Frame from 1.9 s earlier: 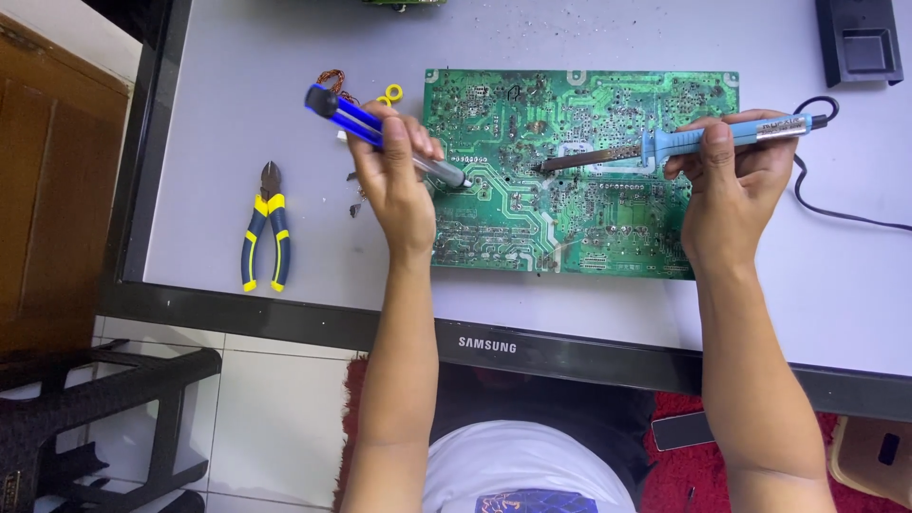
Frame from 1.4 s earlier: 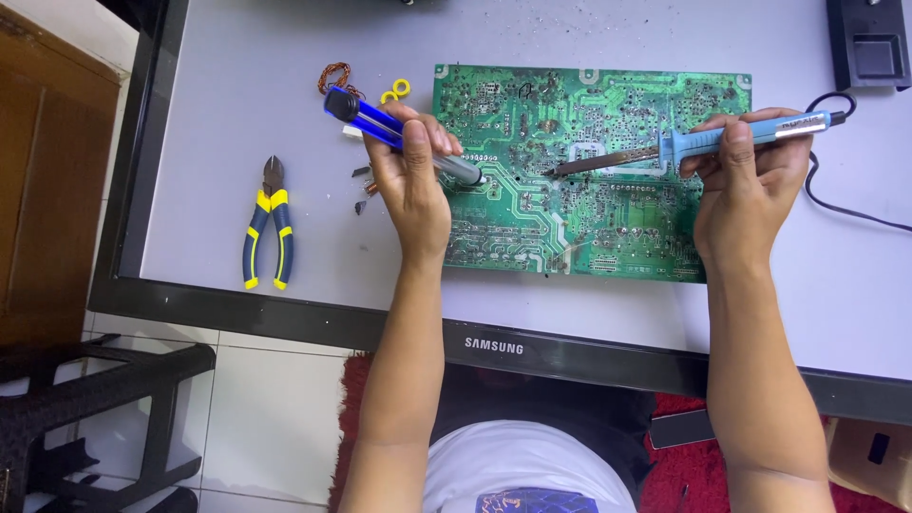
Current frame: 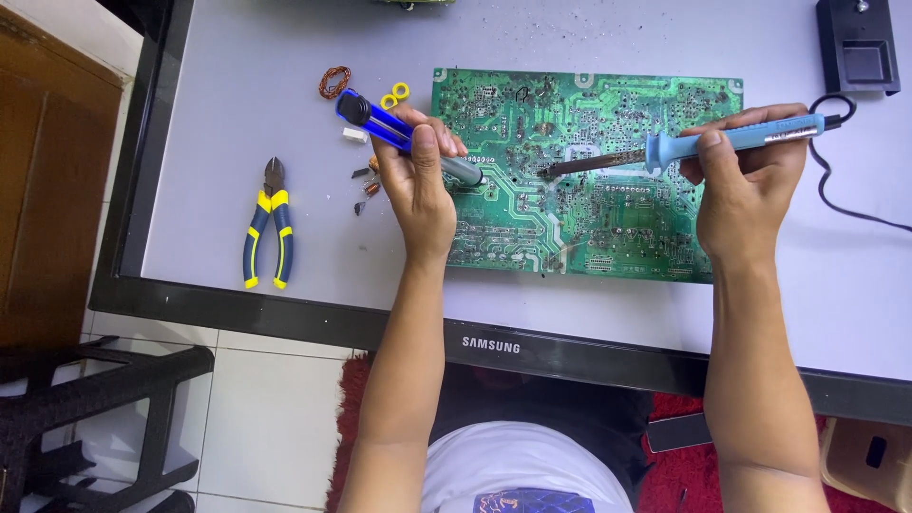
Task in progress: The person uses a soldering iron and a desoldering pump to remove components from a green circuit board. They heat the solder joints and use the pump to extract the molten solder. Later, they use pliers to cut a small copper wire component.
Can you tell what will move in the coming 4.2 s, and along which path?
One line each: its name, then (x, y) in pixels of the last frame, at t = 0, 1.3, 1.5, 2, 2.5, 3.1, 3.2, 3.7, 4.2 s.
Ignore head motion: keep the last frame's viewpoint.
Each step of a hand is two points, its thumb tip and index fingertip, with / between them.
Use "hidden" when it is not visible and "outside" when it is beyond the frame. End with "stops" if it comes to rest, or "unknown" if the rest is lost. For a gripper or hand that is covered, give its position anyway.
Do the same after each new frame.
light blue soldering iron: (687, 147) (708, 154) (707, 152) (702, 151) (687, 152) (686, 151) (686, 152) (687, 151) (685, 159)
blue and silver desoldering pump: (413, 143) (515, 121) (549, 138) (440, 158) (462, 146) (430, 138) (422, 137) (409, 145) (408, 148)
left hand: (424, 130)/(429, 126) (537, 123)/(536, 107) (568, 145)/(566, 137) (387, 138)/(453, 180) (456, 133)/(486, 137) (437, 126)/(433, 107) (422, 124)/(418, 111) (376, 126)/(388, 117) (374, 129)/(386, 125)
right hand: (711, 128)/(740, 127) (744, 132)/(775, 130) (744, 131)/(774, 129) (736, 131)/(764, 131) (720, 133)/(747, 134) (716, 137)/(748, 138) (717, 140)/(747, 134) (721, 139)/(740, 139) (721, 137)/(744, 149)

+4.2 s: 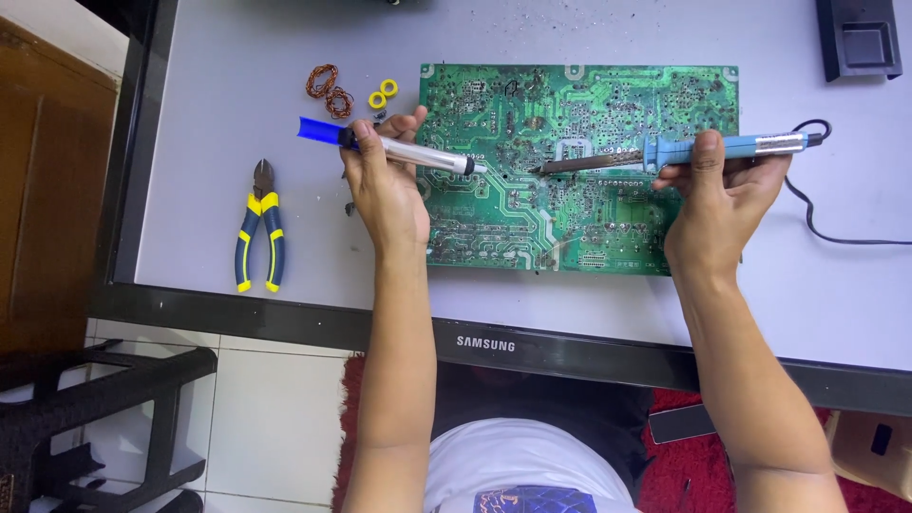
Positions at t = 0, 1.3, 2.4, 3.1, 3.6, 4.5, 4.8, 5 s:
right hand: (713, 130)/(738, 140) (730, 126)/(752, 127) (742, 122)/(754, 138) (723, 125)/(742, 137) (718, 123)/(735, 134) (719, 126)/(733, 133) stops

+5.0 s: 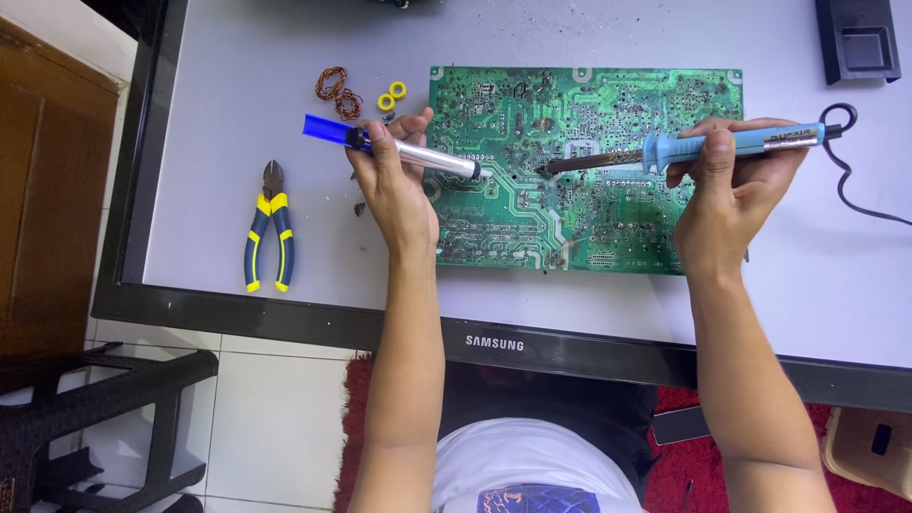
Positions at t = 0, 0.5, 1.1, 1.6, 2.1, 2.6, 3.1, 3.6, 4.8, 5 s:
light blue soldering iron: (683, 150) (681, 152) (671, 155) (676, 137) (709, 128) (722, 124) (681, 132) (685, 132) (653, 138) (653, 135)
blue and silver desoldering pump: (399, 150) (398, 150) (399, 151) (421, 130) (506, 115) (496, 116) (348, 147) (381, 154) (381, 128) (384, 127)
left hand: (374, 132)/(383, 127) (375, 132)/(383, 127) (376, 133)/(385, 129) (420, 118)/(422, 95) (526, 111)/(524, 95) (508, 104)/(513, 92) (303, 151)/(353, 143) (337, 148)/(396, 163) (378, 117)/(404, 116) (380, 118)/(405, 111)
right hand: (723, 129)/(740, 133) (714, 133)/(738, 132) (674, 149)/(715, 133) (695, 112)/(739, 115) (736, 113)/(769, 103) (760, 99)/(794, 97) (717, 105)/(740, 105) (714, 105)/(745, 105) (682, 125)/(705, 116) (684, 114)/(707, 113)

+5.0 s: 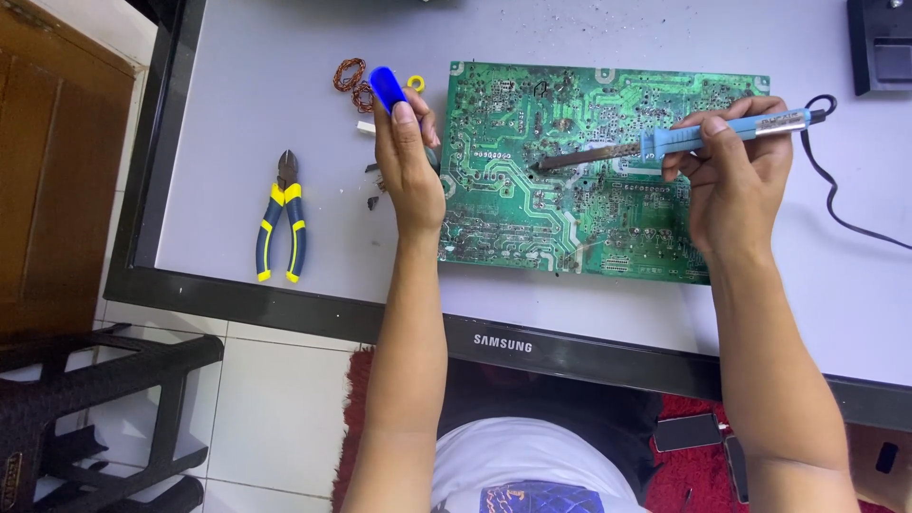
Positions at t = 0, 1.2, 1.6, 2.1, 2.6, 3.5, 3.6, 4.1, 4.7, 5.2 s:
light blue soldering iron: (677, 140) (670, 142) (667, 154) (665, 169) (666, 179) (670, 172) (670, 170) (670, 172) (667, 165) (674, 158)
right hand: (711, 120)/(734, 119) (705, 119)/(727, 122) (692, 132)/(704, 135) (694, 145)/(704, 158) (687, 155)/(709, 174) (710, 130)/(720, 170) (711, 129)/(721, 169) (709, 131)/(720, 170) (708, 126)/(718, 163) (717, 122)/(722, 158)

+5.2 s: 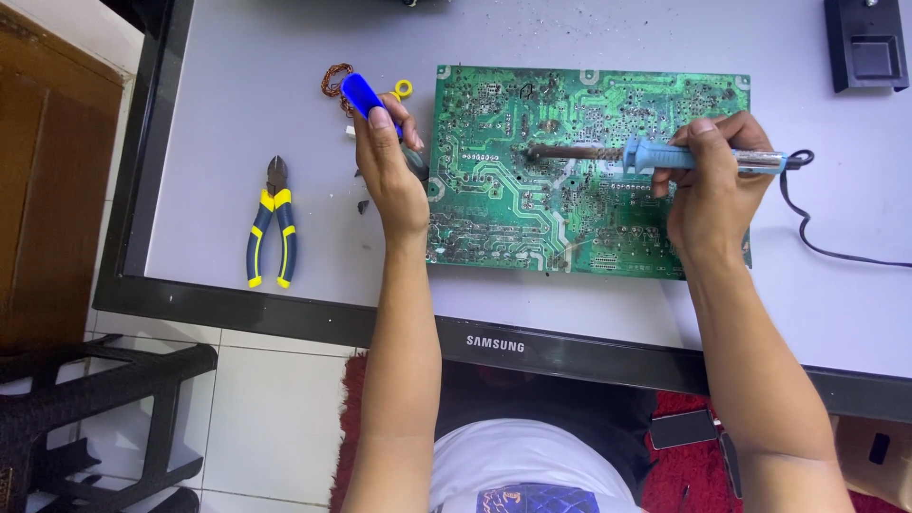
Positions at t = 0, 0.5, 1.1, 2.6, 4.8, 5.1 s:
light blue soldering iron: (658, 157) (655, 159) (656, 156) (654, 159) hidden (704, 98)

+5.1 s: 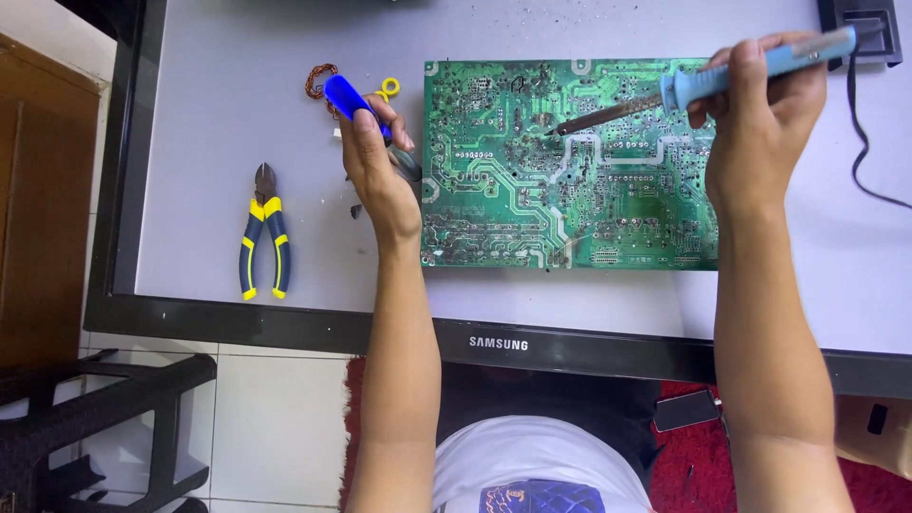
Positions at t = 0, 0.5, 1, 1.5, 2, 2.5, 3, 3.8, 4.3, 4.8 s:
light blue soldering iron: (701, 86) (691, 118) (687, 122) (677, 144) (673, 147) (682, 142) (684, 137) (689, 130) stops
right hand: (747, 37)/(756, 53) (737, 92)/(742, 101) (734, 101)/(736, 107) (709, 138)/(730, 131) (702, 139)/(720, 131) (711, 131)/(729, 126) (719, 122)/(738, 121) (730, 110)/(739, 113) (732, 106)/(737, 110) (733, 102)/(735, 108)

